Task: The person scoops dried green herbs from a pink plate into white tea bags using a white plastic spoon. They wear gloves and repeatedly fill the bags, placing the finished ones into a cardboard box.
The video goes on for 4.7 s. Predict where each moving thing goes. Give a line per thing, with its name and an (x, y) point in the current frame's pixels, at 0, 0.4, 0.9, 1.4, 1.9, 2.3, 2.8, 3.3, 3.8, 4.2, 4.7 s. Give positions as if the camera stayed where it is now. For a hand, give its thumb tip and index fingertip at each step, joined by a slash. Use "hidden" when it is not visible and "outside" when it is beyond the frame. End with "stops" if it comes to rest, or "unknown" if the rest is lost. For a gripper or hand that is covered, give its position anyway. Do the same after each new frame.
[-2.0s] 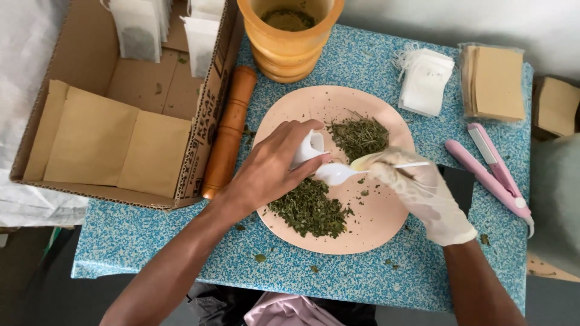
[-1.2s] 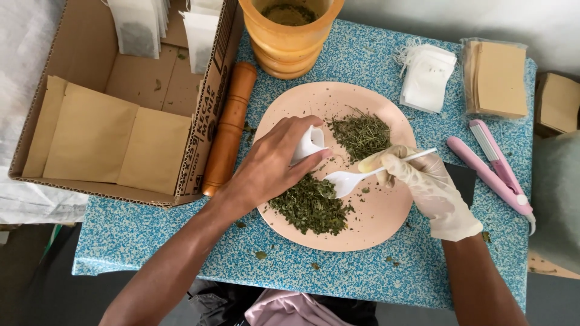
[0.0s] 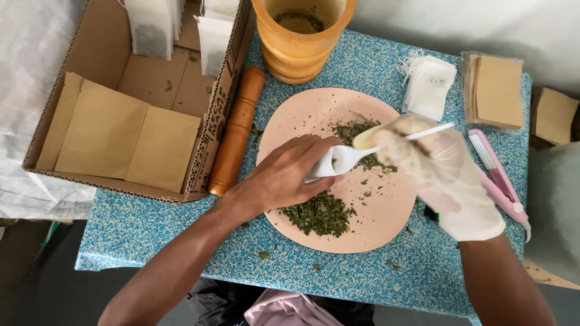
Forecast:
white plastic spoon: (385, 145) (361, 165) (375, 175) (362, 200) stops
white drawstring tea bag: (324, 165) (325, 171) (314, 148) (320, 155) (330, 160) (369, 159) (365, 159) (369, 165) (370, 162) (361, 158) (357, 160)
left hand: (335, 180)/(339, 143) (337, 182)/(342, 144) (328, 159)/(327, 131) (335, 167)/(335, 140) (350, 175)/(348, 151) (367, 163)/(372, 147) (356, 157)/(357, 154) (359, 164)/(351, 166) (355, 164)/(350, 168) (356, 164)/(349, 165) (348, 165)/(351, 162)
right hand: (382, 146)/(366, 144) (347, 160)/(346, 168) (388, 183)/(379, 170) (356, 308)/(350, 218) (349, 197)/(344, 170) (358, 170)/(361, 156) (362, 176)/(365, 160) (359, 176)/(363, 162) (358, 183)/(361, 165) (357, 177)/(364, 164) (357, 184)/(355, 187)

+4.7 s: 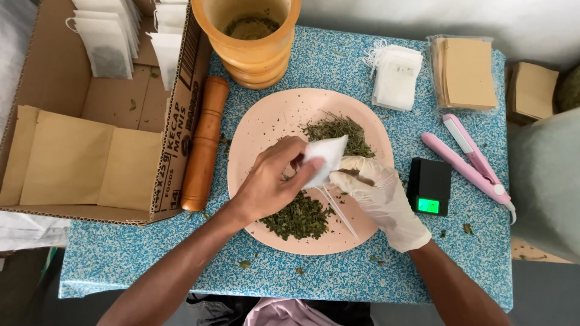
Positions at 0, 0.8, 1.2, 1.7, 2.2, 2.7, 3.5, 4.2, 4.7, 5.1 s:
white drawstring tea bag: (324, 159) (320, 163) (321, 165) (329, 164) (332, 168) (330, 170) (329, 166) (329, 167) (352, 179) (448, 172)
left hand: (314, 166)/(317, 163) (314, 166)/(322, 161) (315, 163)/(327, 156) (317, 160)/(325, 150) (322, 166)/(329, 164) (321, 166)/(327, 166) (319, 160)/(318, 166) (312, 154)/(320, 149) (337, 170)/(345, 154) (362, 187)/(372, 173)
right hand: (329, 183)/(328, 186) (325, 176)/(330, 171) (333, 175)/(335, 167) (327, 173)/(331, 169) (329, 174)/(332, 169) (331, 179)/(334, 172) (334, 178)/(336, 171) (336, 180)/(337, 171) (347, 166)/(351, 156) (465, 155)/(464, 142)

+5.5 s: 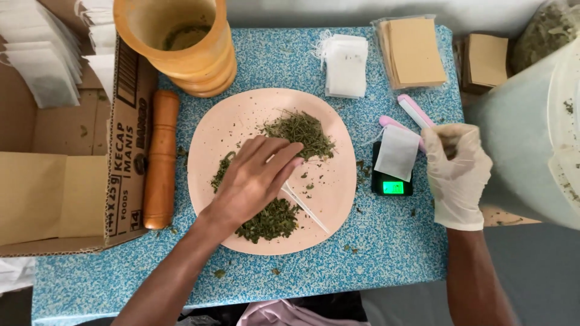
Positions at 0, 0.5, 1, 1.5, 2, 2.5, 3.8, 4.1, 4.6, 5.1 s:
white drawstring tea bag: (397, 152) (397, 152) (397, 152) (402, 152) (329, 163) (256, 150) (128, 88) (130, 89) (105, 87) (105, 87)
left hand: (299, 161)/(299, 147) (288, 162)/(289, 147) (288, 164)/(290, 151) (287, 163)/(290, 149) (307, 172)/(305, 126) (232, 156)/(232, 150) (123, 117)/(82, 67) (137, 118)/(99, 58) (94, 105)/(75, 92) (308, 113)/(314, 101)
right hand: (427, 130)/(438, 132) (417, 137)/(431, 144) (414, 138)/(425, 143) (425, 135)/(438, 134) (345, 161)/(352, 146) (263, 158)/(262, 141) (161, 56)/(135, 62) (123, 31)/(121, 30) (196, 103)/(176, 89) (360, 60)/(371, 53)

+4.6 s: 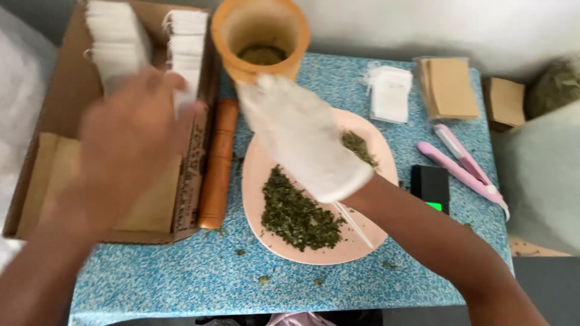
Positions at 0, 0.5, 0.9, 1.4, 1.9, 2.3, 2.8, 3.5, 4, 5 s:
white drawstring tea bag: (391, 93) (391, 93) (398, 98) (438, 98) (335, 173) (327, 182) (334, 181) (335, 176) (335, 178) (346, 177)
left hand: (196, 102)/(180, 89) (365, 130)/(370, 120) (392, 110)/(412, 68) (399, 89)/(414, 54) (339, 142)/(340, 142) (324, 173)/(334, 168) (329, 182)/(335, 176) (333, 177)/(334, 171) (333, 181)/(335, 175) (334, 185)/(346, 171)
right hand: (278, 110)/(260, 96) (403, 88)/(413, 83) (399, 86)/(406, 70) (461, 83)/(456, 82) (351, 156)/(346, 148) (342, 179)/(341, 165) (344, 188)/(348, 173) (358, 188)/(353, 176) (349, 199)/(342, 175) (341, 191)/(348, 169)

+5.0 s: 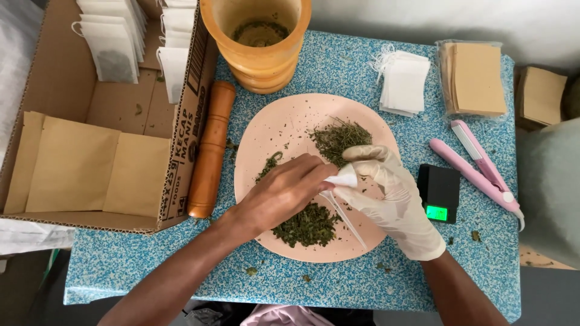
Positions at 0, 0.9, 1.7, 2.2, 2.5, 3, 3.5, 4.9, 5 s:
white drawstring tea bag: (342, 177) (340, 179) (330, 187) stops
left hand: (329, 184)/(342, 171) (322, 183)/(331, 178) (325, 176)/(338, 176) (309, 174)/(330, 168) (321, 172)/(341, 151) (326, 177)/(339, 173) (322, 179)/(338, 175) (325, 175)/(335, 173) (328, 177)/(335, 176)
right hand: (333, 193)/(344, 170) (334, 188)/(345, 178) (337, 188)/(343, 183) (341, 187)/(347, 177) (339, 186)/(347, 174) (336, 188)/(345, 178) (331, 196)/(331, 180) (350, 180)/(346, 161) (347, 182)/(346, 162)

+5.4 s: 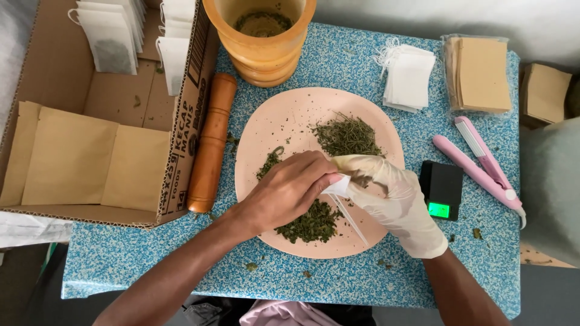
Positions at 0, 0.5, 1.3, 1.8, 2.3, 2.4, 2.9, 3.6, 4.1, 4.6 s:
white plastic spoon: (340, 205) (340, 205) (340, 205) (340, 205) (340, 205) (340, 205) (340, 205) (348, 179) (378, 182) (417, 165)
white drawstring tea bag: (337, 186) (334, 192) (337, 188) (339, 191) (338, 194) (338, 196) (327, 176) (300, 152) (300, 161) (306, 170)
left hand: (333, 177)/(340, 176) (334, 180)/(340, 176) (347, 206)/(351, 159) (346, 205)/(347, 170) (338, 208)/(345, 174) (340, 209)/(347, 175) (332, 187)/(334, 157) (311, 166)/(305, 139) (309, 175)/(304, 151) (313, 182)/(309, 159)
right hand: (342, 183)/(344, 162) (320, 197)/(324, 168) (332, 188)/(341, 148) (333, 187)/(340, 153) (373, 184)/(330, 161) (360, 182)/(331, 161) (351, 180)/(353, 168) (352, 183)/(340, 176) (372, 204)/(366, 178) (428, 158)/(407, 159)

